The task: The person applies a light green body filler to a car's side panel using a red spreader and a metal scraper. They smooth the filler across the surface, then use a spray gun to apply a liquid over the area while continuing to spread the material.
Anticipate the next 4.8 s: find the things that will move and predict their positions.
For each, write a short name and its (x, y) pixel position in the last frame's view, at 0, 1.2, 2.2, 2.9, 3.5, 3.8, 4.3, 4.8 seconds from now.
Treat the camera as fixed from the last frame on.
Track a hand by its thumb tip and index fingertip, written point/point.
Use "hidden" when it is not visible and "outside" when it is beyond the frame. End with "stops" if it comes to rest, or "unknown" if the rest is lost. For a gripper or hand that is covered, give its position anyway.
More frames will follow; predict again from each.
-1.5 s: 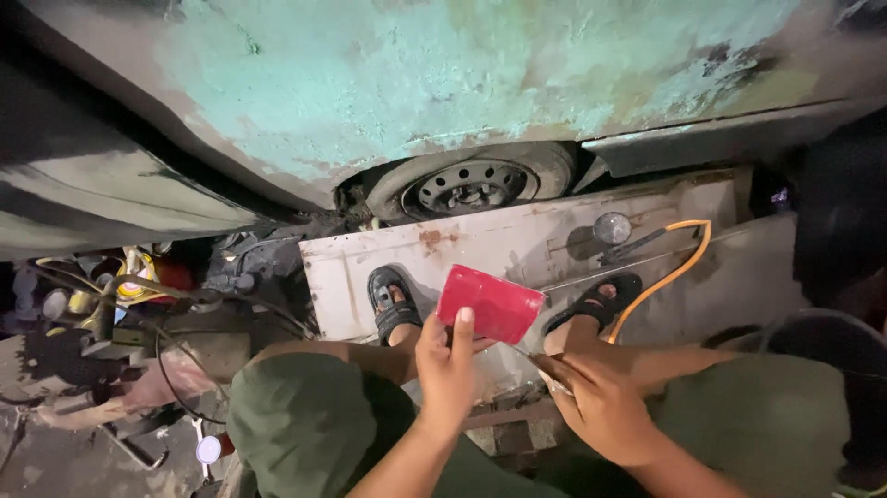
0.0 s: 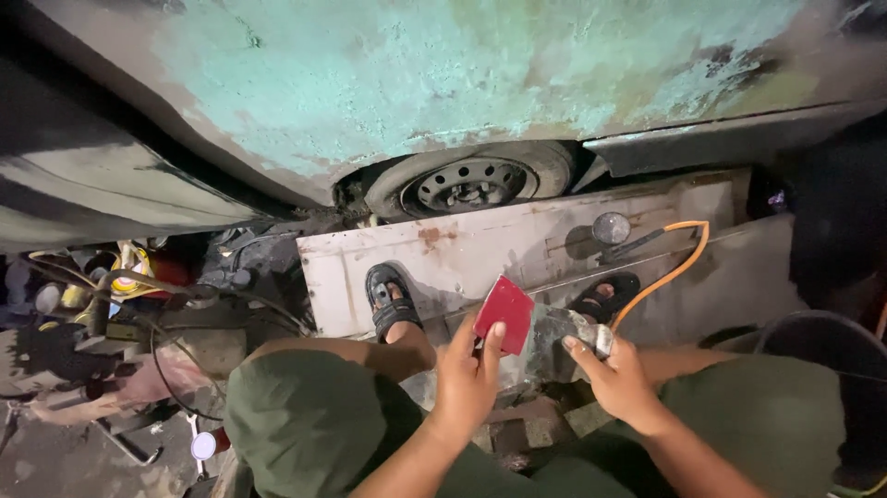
red plastic spreader: (504, 315) (489, 328) (484, 316) (492, 355) (512, 377) (483, 338) (491, 341) (489, 315)
metal scraper: (565, 332) (603, 342) (591, 334) (591, 325) (567, 358) (582, 324) (587, 323) (572, 307)
left hand: (501, 332)/(498, 317) (461, 309)/(469, 318) (473, 312)/(472, 302) (490, 355)/(479, 347) (480, 339)/(488, 328) (467, 335)/(473, 325) (485, 352)/(493, 336) (473, 284)/(462, 274)
right hand: (570, 342)/(590, 362) (611, 343)/(603, 347) (602, 332)/(620, 354) (601, 315)/(651, 342) (567, 377)/(567, 357) (591, 332)/(598, 322) (594, 317)/(612, 339) (576, 319)/(570, 302)

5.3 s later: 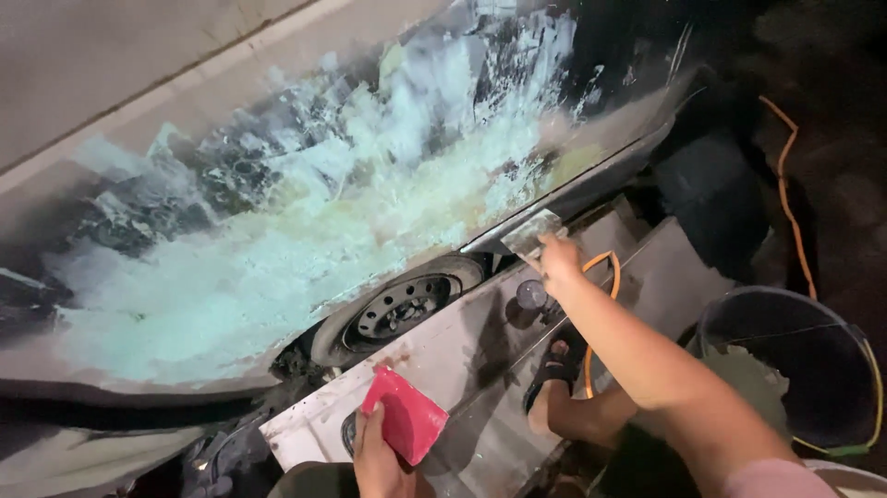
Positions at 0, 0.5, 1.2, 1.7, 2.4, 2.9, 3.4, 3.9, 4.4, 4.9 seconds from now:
red plastic spreader: (405, 414) (428, 399) (415, 382) (300, 354) (259, 345) (270, 372) (252, 326) (239, 328) (302, 322) (335, 371)
metal scraper: (534, 234) (533, 200) (563, 172) (547, 179) (517, 204) (546, 208) (503, 190) (474, 246) (504, 281) (467, 294)
left hand: (376, 405)/(367, 404) (402, 392)/(398, 389) (384, 382)/(377, 373) (284, 373)/(286, 375) (260, 358)/(268, 340) (249, 381)/(246, 378) (257, 334)/(257, 319) (250, 369)/(235, 319) (310, 335)/(300, 314) (333, 369)/(333, 377)
right hand: (544, 245)/(534, 234) (533, 193)/(531, 196) (560, 183)/(561, 185) (535, 185)/(548, 180) (535, 220)/(522, 193) (543, 206)/(544, 184) (508, 199)/(503, 184) (489, 253)/(490, 255) (517, 292)/(524, 303) (479, 317)/(472, 294)

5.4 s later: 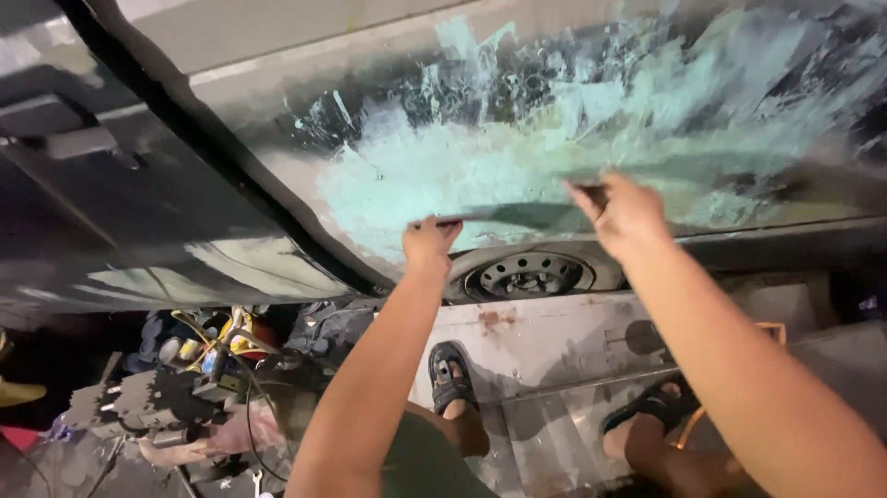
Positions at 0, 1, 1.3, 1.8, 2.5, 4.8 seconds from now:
red plastic spreader: (437, 223) (497, 368) (499, 358) (524, 388) (494, 342) (490, 329)
metal scraper: (588, 187) (549, 377) (595, 399) (646, 326) (605, 409) (583, 387)
gray spray gun with cup and orange hose: (671, 337) (671, 337) (671, 337) (671, 337) (671, 337) (692, 349)
left hand: (430, 217)/(424, 224) (478, 348)/(493, 348) (488, 357)/(498, 359) (515, 381)/(516, 391) (473, 335)/(466, 318) (490, 355)/(472, 317)
right hand: (617, 179)/(603, 182) (569, 399)/(544, 380) (602, 398)/(609, 415) (663, 353)/(675, 382) (604, 423)/(604, 404) (690, 354)/(697, 353)

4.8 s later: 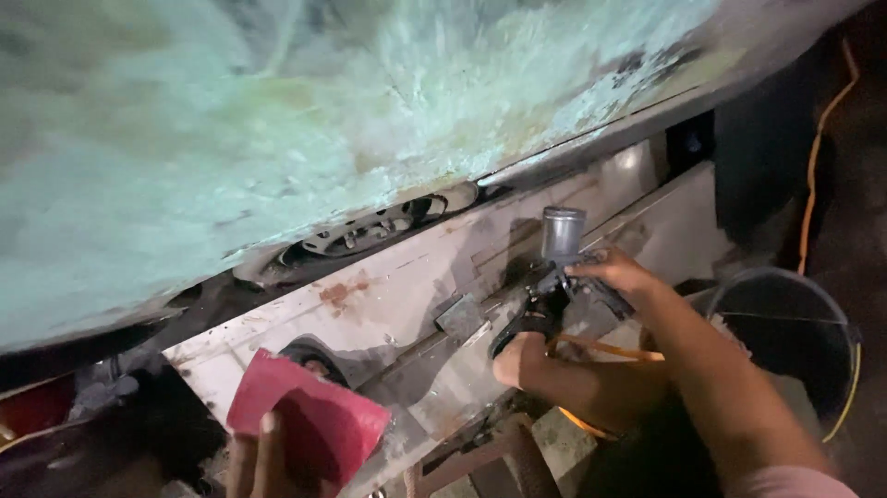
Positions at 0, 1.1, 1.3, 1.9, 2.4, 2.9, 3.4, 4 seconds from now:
red plastic spreader: (308, 418) (232, 403) (122, 410) outside outside outside (2, 271) outside
gray spray gun with cup and orange hose: (565, 263) (511, 488) (557, 382) (705, 390) (536, 258) (608, 114) (623, 162) (641, 171)
left hand: (321, 462)/(267, 417) (202, 422)/(219, 396) (54, 456)/(83, 415) outside outside outside outside outside
right hand: (565, 272)/(570, 261) (538, 453)/(516, 431) (545, 432)/(538, 408) (630, 430)/(595, 403) (335, 406)/(413, 380) (466, 262)/(514, 251) (498, 285)/(526, 252) (528, 281)/(556, 254)

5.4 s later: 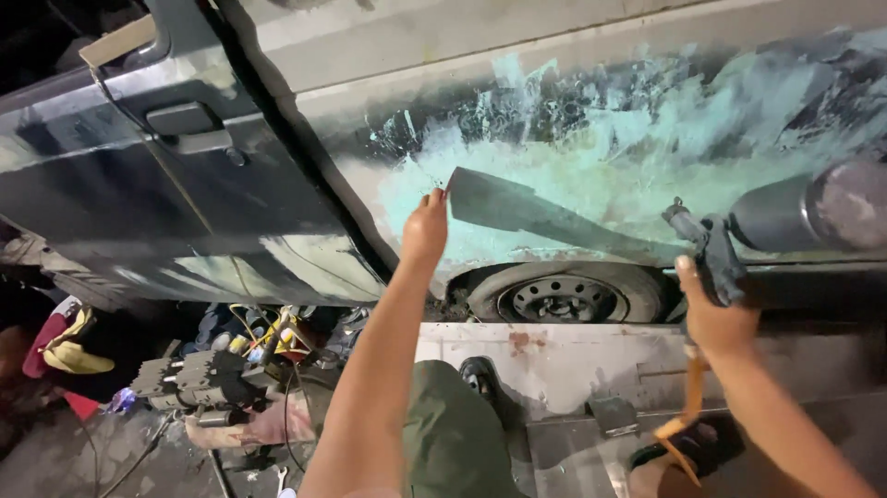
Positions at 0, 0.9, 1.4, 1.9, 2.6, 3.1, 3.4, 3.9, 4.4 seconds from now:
red plastic spreader: (446, 192) (448, 188) (460, 221) (479, 212) (749, 221) (697, 240) (726, 173) (673, 217) (648, 219)
gray spray gun with cup and orange hose: (748, 235) (790, 233) (771, 207) (796, 204) outside outside outside (853, 225) (858, 215)
left hand: (438, 217)/(443, 199) (463, 212)/(451, 191) (462, 225)/(459, 223) (484, 219)/(462, 213) (754, 216)/(739, 226) (687, 236)/(676, 240) (716, 174)/(698, 180) (670, 213)/(652, 218) (644, 218)/(629, 222)
right hand: (681, 263)/(711, 246) (719, 260)/(743, 237) (679, 241)/(702, 240) (706, 238)/(724, 237) (865, 256)/outside (830, 263)/(853, 279) (798, 261)/(844, 268) (769, 261)/(788, 255) (770, 254)/(785, 258)

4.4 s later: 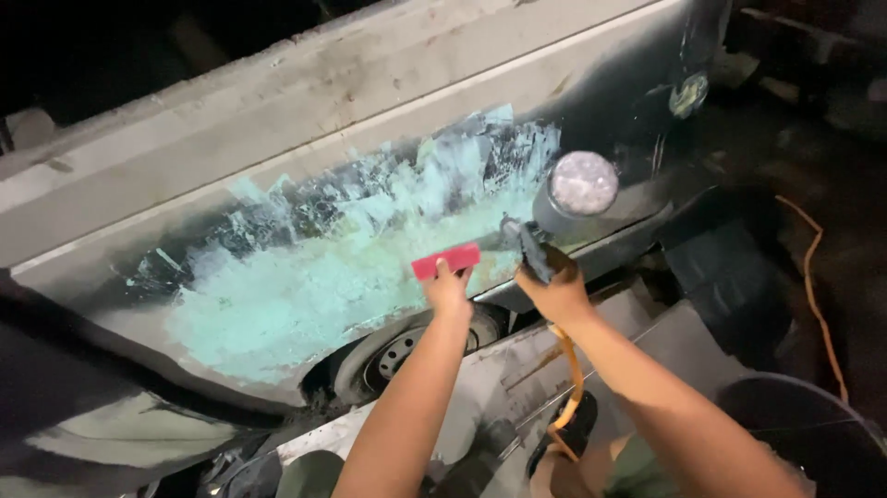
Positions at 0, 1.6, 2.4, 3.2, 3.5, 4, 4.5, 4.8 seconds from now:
red plastic spreader: (446, 260) (389, 266) (345, 279) (292, 269) (261, 326) (215, 364) (195, 334) (244, 321)
gray spray gun with cup and orange hose: (550, 221) (529, 226) (460, 244) (435, 257) (413, 242) (334, 266) (347, 276) (347, 292)
left hand: (441, 261)/(436, 266) (384, 264)/(376, 268) (370, 281)/(352, 289) (277, 277)/(272, 272) (248, 331)/(251, 331) (206, 362)/(210, 367) (204, 338)/(195, 336) (240, 320)/(234, 317)
right hand: (517, 265)/(527, 265) (488, 267)/(498, 268) (444, 294)/(454, 293) (408, 311)/(423, 307) (383, 295)/(399, 293) (307, 320)/(339, 328) (321, 328)/(354, 338) (332, 339)/(361, 346)

